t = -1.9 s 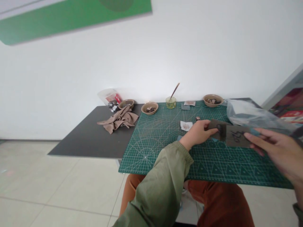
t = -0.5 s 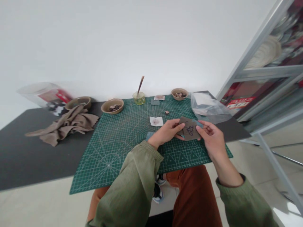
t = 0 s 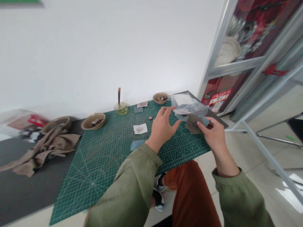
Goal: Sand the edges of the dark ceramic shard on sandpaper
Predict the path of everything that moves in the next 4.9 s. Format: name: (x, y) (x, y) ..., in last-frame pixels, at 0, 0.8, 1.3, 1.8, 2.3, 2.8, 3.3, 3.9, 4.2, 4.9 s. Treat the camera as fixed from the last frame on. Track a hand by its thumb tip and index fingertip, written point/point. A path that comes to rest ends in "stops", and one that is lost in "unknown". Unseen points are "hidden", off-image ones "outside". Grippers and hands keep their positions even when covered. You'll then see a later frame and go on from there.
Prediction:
stack of dark sandpaper pieces: (196, 124) (188, 113) (187, 116) (186, 119) (185, 119) (192, 122) (189, 123) (186, 119) (188, 115) (187, 110)
left hand: (180, 121)/(176, 108) (179, 108)/(179, 108) (179, 109)/(179, 110) (179, 111)/(180, 111) (177, 109)/(178, 108) (178, 112)/(178, 109) (174, 111)/(175, 111) (180, 103)/(180, 105) (181, 103)/(180, 104) (184, 101)/(180, 101)
right hand: (196, 123)/(199, 120) (194, 111)/(194, 104) (179, 112)/(182, 110) (178, 115)/(178, 110) (178, 113)/(177, 110) (196, 135)/(194, 136) (191, 132)/(192, 135) (187, 125)/(188, 123) (190, 120)/(187, 119) (187, 107)/(184, 106)

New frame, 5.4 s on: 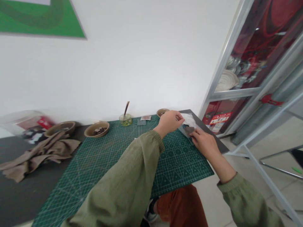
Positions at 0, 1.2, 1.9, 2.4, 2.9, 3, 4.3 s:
clear plastic bag: (188, 123) (187, 130) stops
blue-backed sandpaper piece: hidden (138, 161) (140, 163) (140, 164) (130, 154) (130, 154) (131, 136)
left hand: (183, 120)/(182, 122) (126, 163)/(128, 153) (136, 170)/(136, 161) (136, 170)/(134, 160) (125, 148)/(126, 152) (124, 148)/(126, 152) (130, 144)/(127, 142)
right hand: (192, 138)/(190, 137) (187, 150)/(186, 149) (179, 140)/(180, 136) (143, 149)/(142, 143) (141, 138)/(141, 139) (142, 138)/(141, 139) (191, 146)/(193, 141)

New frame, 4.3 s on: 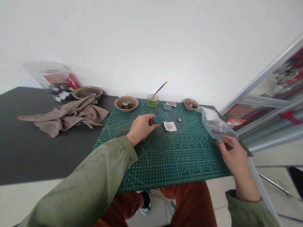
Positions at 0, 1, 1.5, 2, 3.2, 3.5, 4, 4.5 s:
blue-backed sandpaper piece: (161, 118) (159, 120) (159, 121) (159, 121) (164, 126) (166, 125) (165, 125) (166, 122)
left hand: (159, 125)/(156, 123) (156, 127)/(154, 120) (157, 128)/(155, 123) (156, 128)/(155, 122) (160, 128)/(159, 131) (163, 129)/(157, 133) (162, 127)/(158, 133) (162, 122)/(161, 125)
right hand: (218, 142)/(220, 137) (162, 108)/(164, 105) (169, 102)/(172, 106) (171, 109)/(171, 108) (169, 125)/(169, 124) (170, 124)/(170, 125) (169, 122)/(169, 125) (170, 118)/(170, 120)

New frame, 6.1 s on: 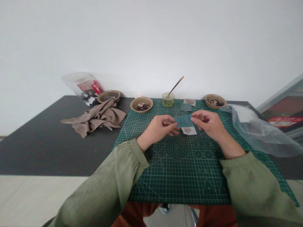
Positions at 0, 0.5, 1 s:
blue-backed sandpaper piece: (184, 120) (174, 113) (168, 117)
left hand: (180, 125)/(176, 126) (173, 119)/(170, 118) (164, 124)/(167, 113)

